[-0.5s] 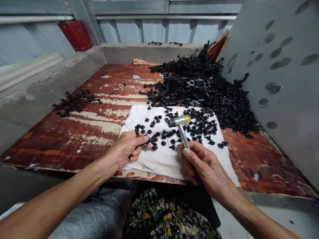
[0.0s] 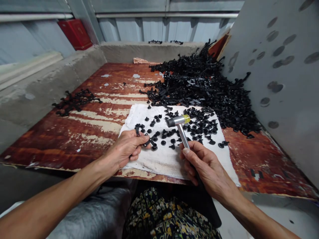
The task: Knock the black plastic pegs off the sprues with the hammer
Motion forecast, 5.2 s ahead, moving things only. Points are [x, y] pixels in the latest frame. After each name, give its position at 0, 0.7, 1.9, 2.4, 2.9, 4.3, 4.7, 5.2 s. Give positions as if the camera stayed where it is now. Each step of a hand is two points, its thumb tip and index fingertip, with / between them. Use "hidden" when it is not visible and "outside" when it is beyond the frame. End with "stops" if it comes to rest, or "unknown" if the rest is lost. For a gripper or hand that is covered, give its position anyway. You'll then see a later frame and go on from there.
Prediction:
hammer with yellow and black faces: [186, 145] [185, 138] [195, 143] [197, 141] [199, 140] [215, 143] [212, 142] [211, 142]
black plastic sprue: [142, 140] [143, 137] [98, 102] hidden hidden hidden hidden hidden
black plastic sprue: hidden hidden hidden hidden [144, 87] [183, 155] [147, 140] [150, 141]
left hand: [149, 137]/[144, 138] [148, 137]/[144, 136] [105, 101]/[99, 103] [145, 98]/[149, 92] [142, 92]/[145, 85] [191, 153]/[179, 149] [153, 141]/[145, 138] [157, 142]/[151, 143]
right hand: [182, 148]/[182, 154] [193, 154]/[177, 128] [195, 142]/[190, 129] unknown

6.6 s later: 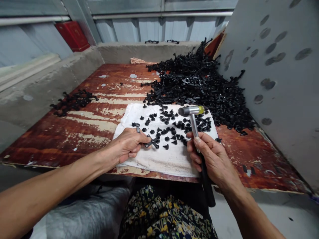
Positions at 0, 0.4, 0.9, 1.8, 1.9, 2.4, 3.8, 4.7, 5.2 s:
hammer with yellow and black faces: [196, 138] [185, 147] [180, 148] [194, 160] [199, 165] [205, 164] [207, 164] [200, 157] [198, 159]
black plastic sprue: [145, 139] [145, 139] [145, 139] [147, 151] [152, 151] [159, 147] [165, 165] [161, 165] [161, 164]
left hand: [150, 140]/[146, 140] [150, 140]/[147, 141] [150, 140]/[147, 143] [154, 142]/[147, 144] [160, 145]/[151, 145] [170, 146]/[156, 145] [177, 150]/[163, 163] [172, 155]/[159, 164] [171, 156]/[159, 164]
right hand: [192, 138]/[188, 138] [189, 157]/[176, 133] [192, 161]/[175, 137] [205, 172]/[187, 148] [207, 173]/[193, 150] [208, 170]/[197, 148] [209, 169]/[198, 145] [213, 174]/[197, 148] [212, 175]/[196, 149]

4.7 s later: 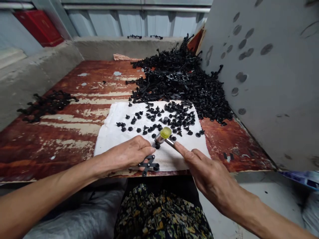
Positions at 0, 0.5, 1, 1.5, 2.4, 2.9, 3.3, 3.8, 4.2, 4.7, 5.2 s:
hammer with yellow and black faces: [182, 151] [181, 153] [183, 148] [177, 143] [176, 143] [175, 146] [174, 146] [174, 146] [156, 142] [133, 122] [134, 124]
black plastic sprue: [148, 163] [148, 163] [145, 148] [112, 128] [109, 123] [101, 123] [102, 123] [103, 123] [105, 121] stops
left hand: [158, 152]/[145, 163] [157, 153]/[145, 163] [155, 147]/[146, 145] [120, 128]/[112, 126] [116, 120]/[108, 117] [108, 121]/[104, 120] [109, 123]/[105, 121] [110, 122]/[104, 120] stops
right hand: [196, 166]/[178, 143] [195, 167]/[178, 143] [175, 150]/[175, 155] [167, 144]/[171, 153] [167, 145]/[171, 153] [164, 146]/[169, 153] [164, 147]/[169, 155] [164, 146]/[168, 153] [155, 144]/[147, 130] [140, 131]/[125, 117] [141, 131]/[127, 117]

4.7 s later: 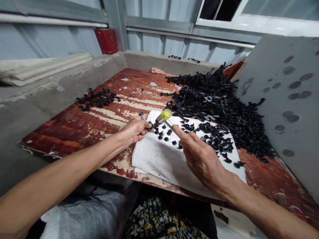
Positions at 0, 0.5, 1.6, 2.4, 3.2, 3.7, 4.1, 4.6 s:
hammer with yellow and black faces: [179, 134] [178, 135] [190, 146] [192, 151] [192, 152] [192, 152] [188, 145] [180, 140]
black plastic sprue: [147, 124] [147, 125] [161, 164] [153, 147] [153, 144] [153, 145] [151, 144] [150, 144]
left hand: [150, 126]/[148, 122] [151, 126]/[148, 122] [169, 159]/[166, 164] [160, 144]/[155, 147] [161, 140]/[155, 142] [161, 141]/[155, 143] [159, 141]/[151, 145] [157, 141]/[152, 145]
right hand: [186, 144]/[172, 127] [185, 144]/[172, 127] [178, 149]/[179, 147] [185, 151]/[184, 157] [186, 152]/[186, 158] [187, 152]/[186, 157] [191, 150]/[180, 132] [192, 150]/[177, 132]

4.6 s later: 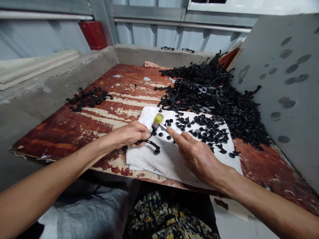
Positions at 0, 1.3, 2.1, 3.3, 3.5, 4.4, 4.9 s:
hammer with yellow and black faces: [173, 135] [172, 138] [203, 146] hidden hidden [212, 147] [212, 148]
left hand: [151, 138]/[145, 142] [155, 141]/[147, 144] [174, 108]/[173, 107] [174, 89]/[174, 88] [169, 92]/[170, 88] [152, 126]/[148, 123] [151, 126]/[148, 124]
right hand: [186, 144]/[169, 128] [184, 149]/[167, 131] [205, 143]/[197, 134] unknown

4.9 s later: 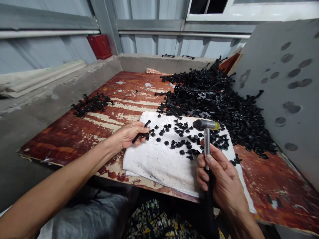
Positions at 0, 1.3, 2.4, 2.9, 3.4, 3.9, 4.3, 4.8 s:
hammer with yellow and black faces: [207, 154] [189, 152] [168, 137] [175, 133] [170, 138] [167, 134] [169, 133] [192, 152]
black plastic sprue: [143, 133] [145, 131] [143, 133] [143, 133] [143, 133] [148, 137] [145, 138] [146, 138]
left hand: [148, 131]/[145, 129] [149, 131]/[145, 129] [148, 133]/[147, 131] [147, 132]/[146, 131] [147, 133]/[147, 131] [155, 136]/[152, 131] [153, 134]/[152, 132] [153, 134]/[149, 131]
right hand: [205, 153]/[202, 146] [188, 153]/[182, 137] [179, 147]/[165, 129] [181, 147]/[167, 127] [181, 147]/[166, 129] [160, 134]/[164, 138] [162, 134]/[165, 138] [183, 152]/[186, 158]

